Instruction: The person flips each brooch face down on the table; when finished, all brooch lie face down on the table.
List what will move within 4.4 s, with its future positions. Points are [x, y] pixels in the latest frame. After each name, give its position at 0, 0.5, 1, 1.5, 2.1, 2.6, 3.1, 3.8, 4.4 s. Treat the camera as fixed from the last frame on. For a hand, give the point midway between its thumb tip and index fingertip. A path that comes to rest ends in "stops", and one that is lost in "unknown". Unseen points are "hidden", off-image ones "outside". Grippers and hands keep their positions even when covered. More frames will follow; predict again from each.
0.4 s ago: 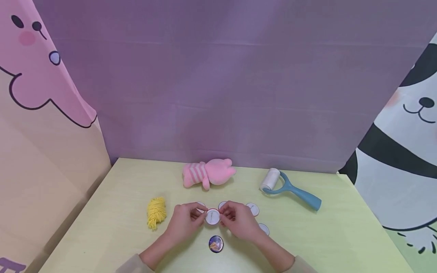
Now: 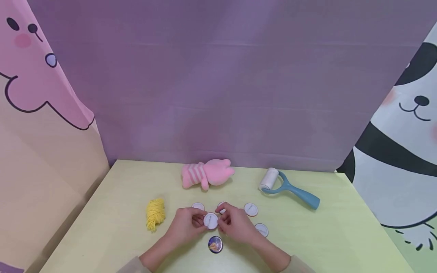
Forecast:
dark blue round brooch with white back: [215, 244] [215, 244] [215, 244] [215, 244] [216, 246] [216, 244] [219, 236] [223, 233] [222, 238]
left hand: [217, 218] [218, 221] [216, 222] [222, 240] [224, 242] [228, 243] [226, 233] [229, 231] [229, 236]
right hand: [225, 214] [223, 218] [224, 219] [231, 231] [228, 242] [227, 241] [233, 230] [235, 227] [233, 235]

